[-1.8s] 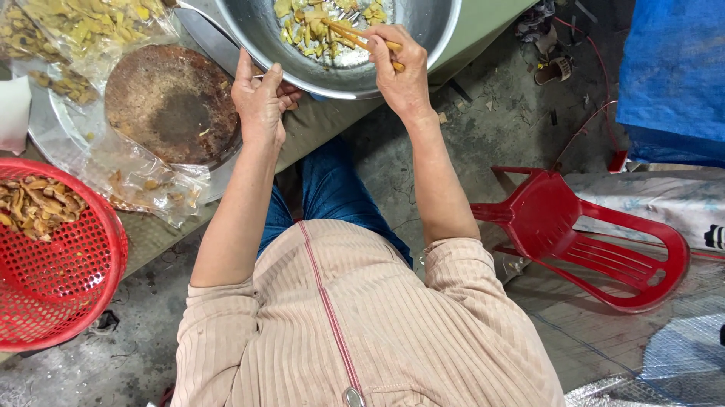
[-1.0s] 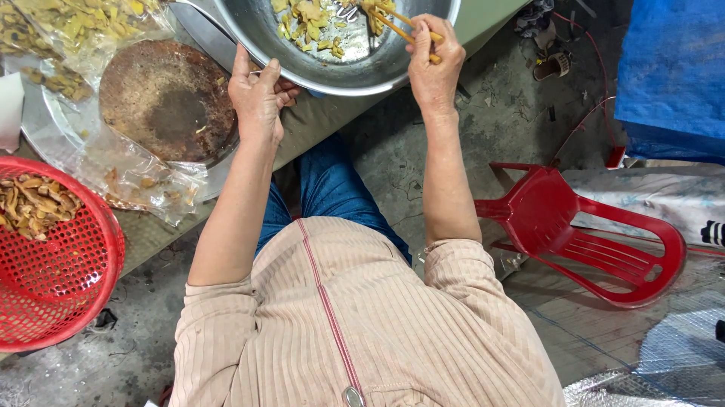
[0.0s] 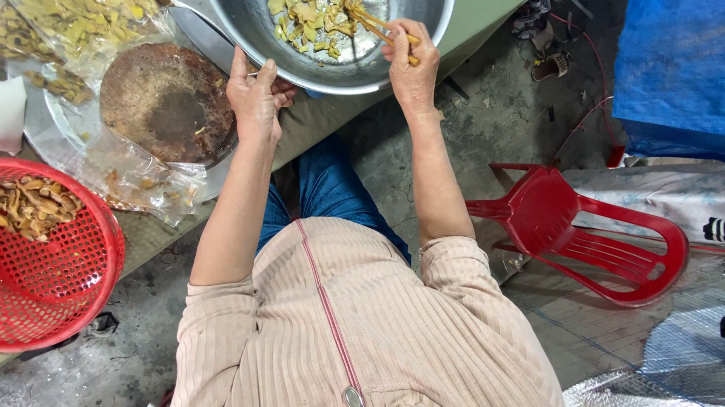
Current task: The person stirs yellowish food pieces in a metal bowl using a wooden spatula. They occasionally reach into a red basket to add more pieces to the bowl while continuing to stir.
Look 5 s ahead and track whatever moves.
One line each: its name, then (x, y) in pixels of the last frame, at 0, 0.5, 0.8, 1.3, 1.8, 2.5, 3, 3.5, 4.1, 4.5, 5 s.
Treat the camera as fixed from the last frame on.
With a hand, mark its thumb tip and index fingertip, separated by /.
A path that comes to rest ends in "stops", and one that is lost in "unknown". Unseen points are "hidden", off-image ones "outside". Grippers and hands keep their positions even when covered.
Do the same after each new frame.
pair of wooden chopsticks: (379, 31) (358, 30) (362, 21) outside outside outside outside outside (366, 21) (395, 24) (370, 38)
right hand: (399, 29)/(386, 26) (380, 39)/(369, 31) (371, 18)/(361, 11) outside outside outside outside outside (387, 14)/(375, 16) (416, 17)/(404, 19) (386, 36)/(377, 33)

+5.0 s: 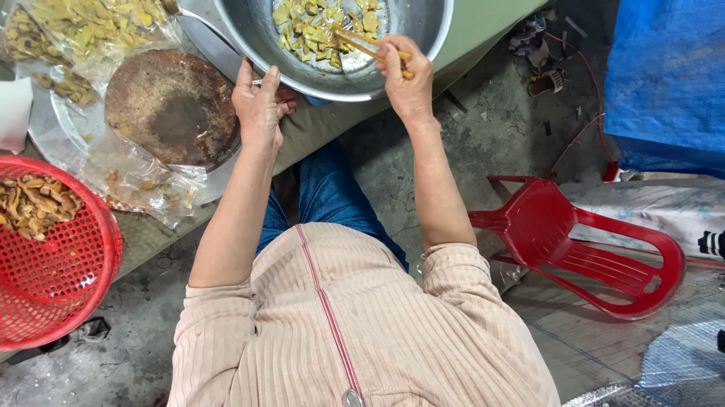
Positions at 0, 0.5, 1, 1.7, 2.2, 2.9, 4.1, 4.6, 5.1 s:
pair of wooden chopsticks: (372, 47) (368, 37) (356, 27) (331, 33) (330, 24) (347, 43) (350, 39) (350, 46) (355, 49)
right hand: (387, 45)/(378, 43) (383, 37)/(372, 34) (366, 23)/(359, 23) (341, 35)/(333, 28) (339, 22)/(329, 22) (360, 38)/(351, 35) (355, 37)/(347, 33) (367, 44)/(357, 38) (375, 46)/(362, 44)

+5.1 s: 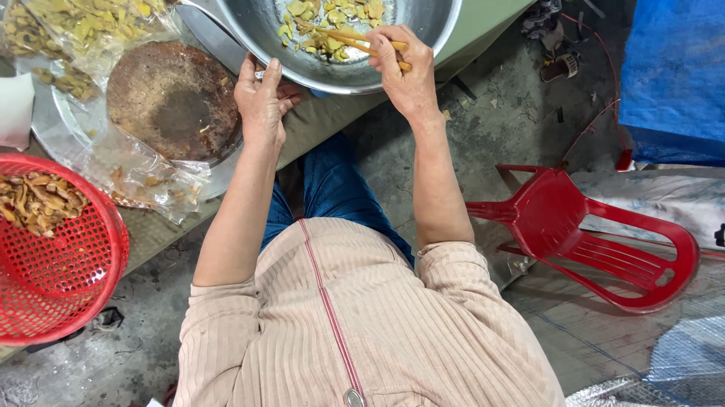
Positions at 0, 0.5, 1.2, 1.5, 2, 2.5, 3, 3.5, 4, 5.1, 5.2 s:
pair of wooden chopsticks: (359, 42) (387, 44) (382, 50) (387, 41) (335, 42) (353, 51) (370, 46) (376, 42) (337, 35) (384, 37) (386, 35)
right hand: (379, 39)/(366, 36) (404, 36)/(392, 39) (400, 49)/(386, 47) (401, 38)/(390, 34) (354, 42)/(341, 40) (366, 43)/(355, 41) (386, 42)/(377, 41) (393, 38)/(386, 38) (347, 45)/(338, 40) (398, 41)/(388, 34) (398, 38)/(389, 29)

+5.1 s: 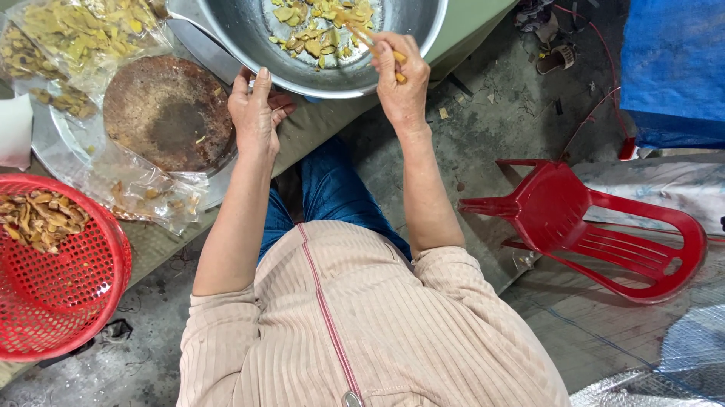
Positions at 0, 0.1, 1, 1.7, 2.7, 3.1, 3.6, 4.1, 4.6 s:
pair of wooden chopsticks: (370, 41) (372, 38) (380, 11) outside (378, 29) (385, 27) (376, 30) (403, 28) (383, 33)
right hand: (384, 44)/(374, 37) (383, 40)/(374, 33) (390, 10)/(384, 6) outside (388, 18)/(382, 20) (398, 19)/(392, 18) (385, 34)/(377, 29) (428, 23)/(417, 21) (397, 34)/(388, 31)

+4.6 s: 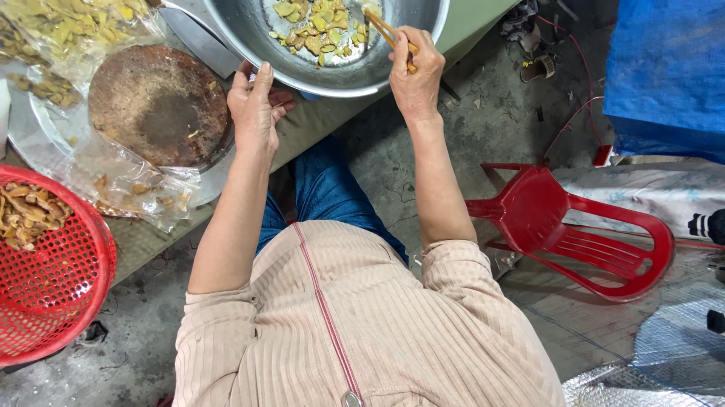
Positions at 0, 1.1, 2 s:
pair of wooden chopsticks: (389, 34) (381, 28) (379, 16)
right hand: (402, 36)/(393, 33) (394, 30)/(385, 24) (392, 14)/(385, 16)

